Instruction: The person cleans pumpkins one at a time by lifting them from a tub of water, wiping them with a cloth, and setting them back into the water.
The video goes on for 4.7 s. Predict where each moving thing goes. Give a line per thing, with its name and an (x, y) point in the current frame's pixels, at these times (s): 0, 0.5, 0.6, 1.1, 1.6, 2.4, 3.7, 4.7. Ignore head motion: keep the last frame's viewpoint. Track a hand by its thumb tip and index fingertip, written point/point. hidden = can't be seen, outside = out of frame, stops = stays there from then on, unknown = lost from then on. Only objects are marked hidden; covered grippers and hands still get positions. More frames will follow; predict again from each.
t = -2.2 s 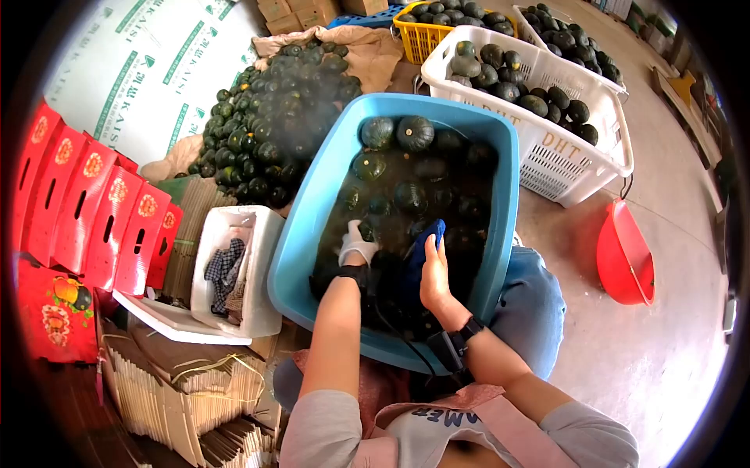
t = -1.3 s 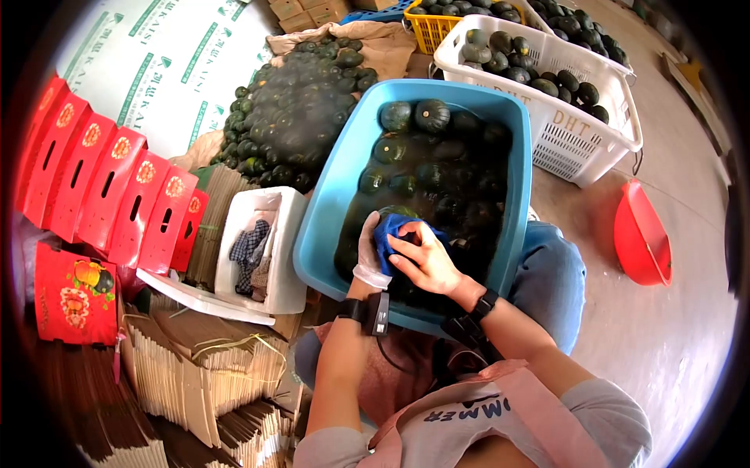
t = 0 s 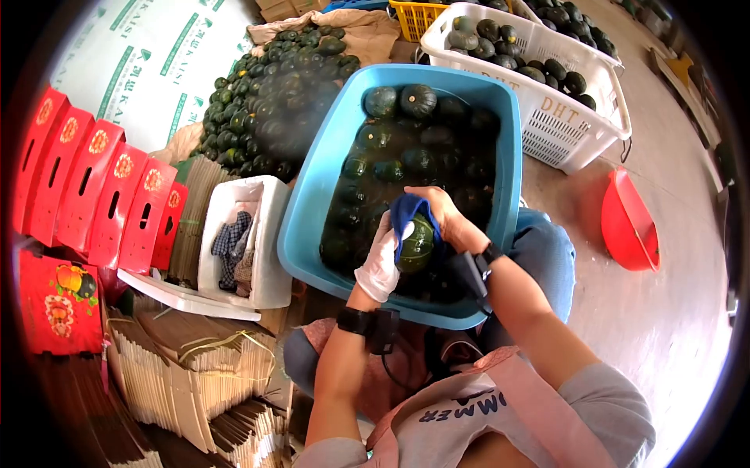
blue cloth: (408, 212) (426, 210) (426, 207) (386, 194) (398, 192) (411, 219) (419, 229) (395, 200)
dark green striped pumpkin: (412, 241) (364, 215) (360, 213) (356, 210) (370, 221) (392, 229) (273, 127) hidden
left hand: (390, 216)/(404, 205) (318, 208)/(355, 186) (318, 205)/(354, 185) (318, 196)/(346, 183) (333, 210)/(356, 193) (364, 211)/(369, 202) (245, 156)/(286, 149) (397, 208)/(379, 180)
right hand: (408, 201)/(404, 192) (411, 242)/(421, 224) (416, 240)/(422, 224) (399, 209)/(391, 211) (397, 207)/(393, 186) (409, 202)/(396, 203) (429, 198)/(438, 194) (391, 229)/(384, 217)

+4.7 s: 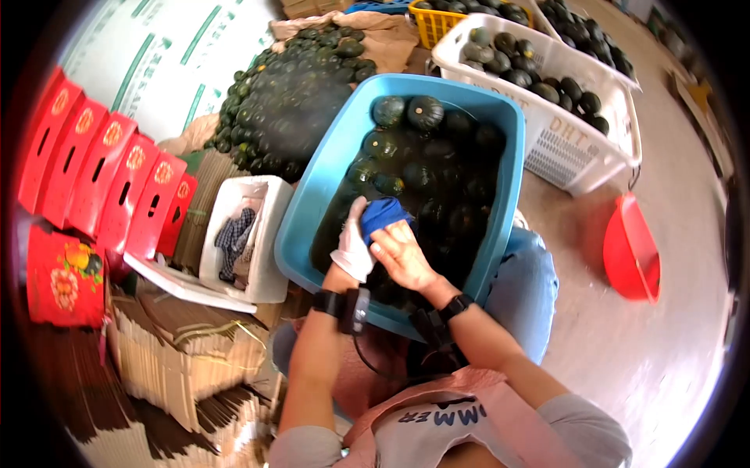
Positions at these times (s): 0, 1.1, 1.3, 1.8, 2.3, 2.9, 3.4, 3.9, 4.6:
blue cloth: (383, 215) (406, 213) (398, 214) (380, 247) (380, 262) (368, 221) (416, 249) (407, 245) (411, 253)
green pumpkin with orange patch: (375, 225) (397, 251) (368, 237) (358, 240) (369, 228) (354, 218) (394, 252) (392, 254) (402, 227)
left hand: (385, 223)/(371, 194) (382, 230)/(394, 225) (345, 217)/(367, 214) (355, 224)/(356, 209) (331, 215)/(355, 204) (334, 213)/(356, 201) (380, 238)/(389, 225) (381, 232)/(388, 228) (398, 229)/(386, 208)
right hand: (377, 243)/(372, 230) (412, 206)/(396, 211) (402, 216)/(390, 206) (378, 239)/(381, 238) (386, 223)/(378, 218) (359, 256)/(353, 240) (406, 210)/(389, 215) (403, 213)/(387, 225) (424, 208)/(402, 209)

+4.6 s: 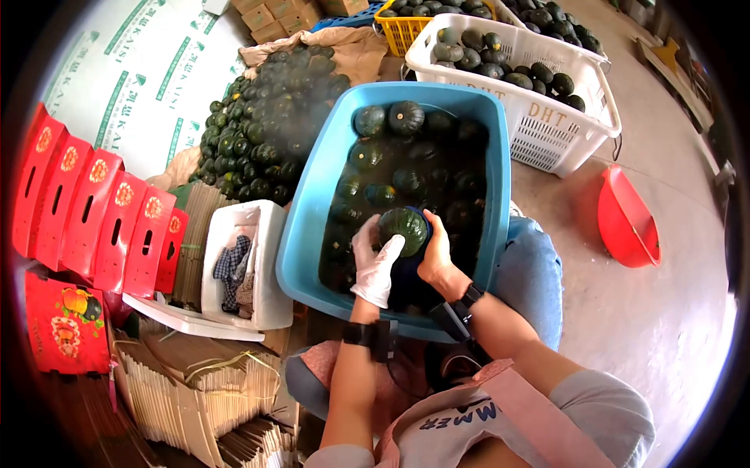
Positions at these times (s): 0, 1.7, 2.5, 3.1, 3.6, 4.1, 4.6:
blue cloth: (416, 255) (395, 275) (421, 208) (424, 204) (428, 199) (436, 218) (406, 238)
dark green round pumpkin: hidden hidden hidden hidden (399, 212) (411, 251) (383, 253)
left hand: (399, 233)/(385, 214) (399, 237)/(403, 229) (402, 155)/(392, 161) (415, 186)/(405, 183) (390, 204)/(383, 194) (391, 220)/(401, 219) (370, 221)/(370, 216)
right hand: (422, 208)/(400, 212) (414, 221)/(394, 228) (404, 216)/(424, 204) (399, 242)/(403, 241) (408, 181)/(396, 188) (397, 230)/(422, 215) (391, 256)/(400, 237)

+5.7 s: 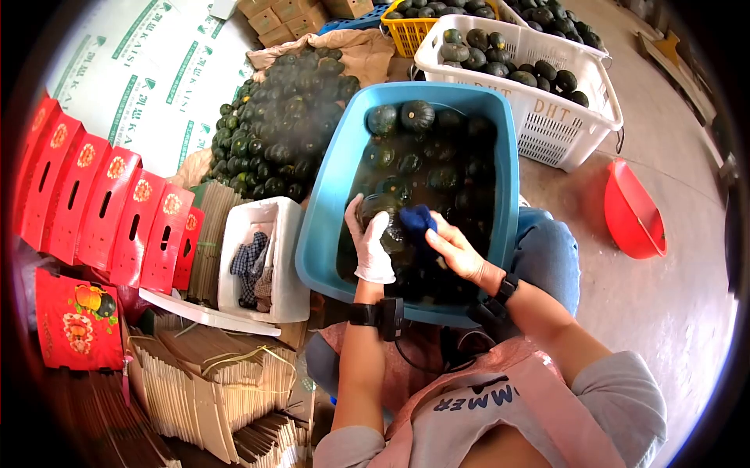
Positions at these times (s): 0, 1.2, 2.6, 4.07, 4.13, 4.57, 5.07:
blue cloth: (417, 223) (443, 234) (443, 245) hidden hidden (401, 227) (416, 239)
dark green round pumpkin: (381, 222) (416, 218) (428, 252) hidden hidden hidden hidden
yellowish green pumpkin: hidden hidden hidden hidden hidden (382, 234) (404, 248)
left hand: (383, 212)/(368, 192) (357, 221)/(386, 210) (455, 260)/(404, 213) (416, 233)/(388, 221) (412, 229)/(388, 221) (365, 214)/(384, 211) (406, 228)/(406, 218)
right hand: (419, 240)/(408, 224) (441, 190)/(418, 201) (416, 230)/(408, 233) (430, 225)/(429, 241) (428, 216)/(424, 233) (387, 250)/(394, 228) (405, 207)/(396, 219)

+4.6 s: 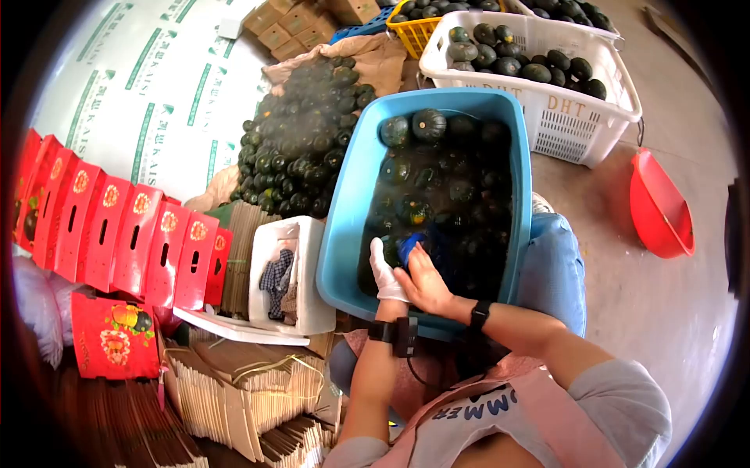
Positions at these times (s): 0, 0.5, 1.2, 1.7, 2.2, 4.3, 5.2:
blue cloth: (410, 247) (429, 256) (426, 253) (440, 269) (393, 251) (449, 232) (418, 218)
yellowish green pumpkin: (393, 254) (414, 267) (415, 263) (415, 241) (371, 249) (307, 180) hidden
left hand: (375, 235)/(394, 231) (412, 250)/(413, 240) (418, 252)/(409, 237) (386, 236)/(383, 219) (344, 234)/(370, 224) (302, 211)/(324, 193) (396, 235)/(398, 227)
right hand: (396, 270)/(404, 247) (416, 225)/(408, 236) (409, 214)/(407, 234) (441, 209)/(407, 223) (395, 273)/(390, 257) (444, 221)/(456, 207) (400, 242)/(412, 220)

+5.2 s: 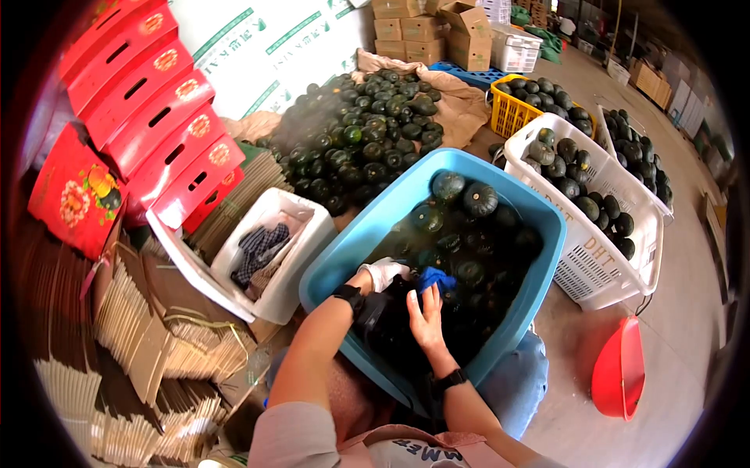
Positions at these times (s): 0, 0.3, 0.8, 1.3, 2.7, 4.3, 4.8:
blue cloth: (435, 280) (429, 291) (416, 285) (431, 282) (429, 282) (445, 303) (448, 278)
small dark green pumpkin: hidden (411, 294) (409, 303) (425, 310) (417, 300) hidden hidden
left hand: (402, 280)/(407, 274) (404, 274)/(406, 270) (406, 281)/(411, 282) (410, 282)/(408, 277) (416, 280)/(415, 281) (409, 266)/(425, 252) (439, 277)/(424, 268)
right hand: (408, 291)/(426, 277) (399, 304)/(418, 283) (415, 295)/(411, 288) (452, 277)/(423, 280) (423, 288)/(424, 275) (420, 323)/(440, 305) (456, 275)/(453, 275)

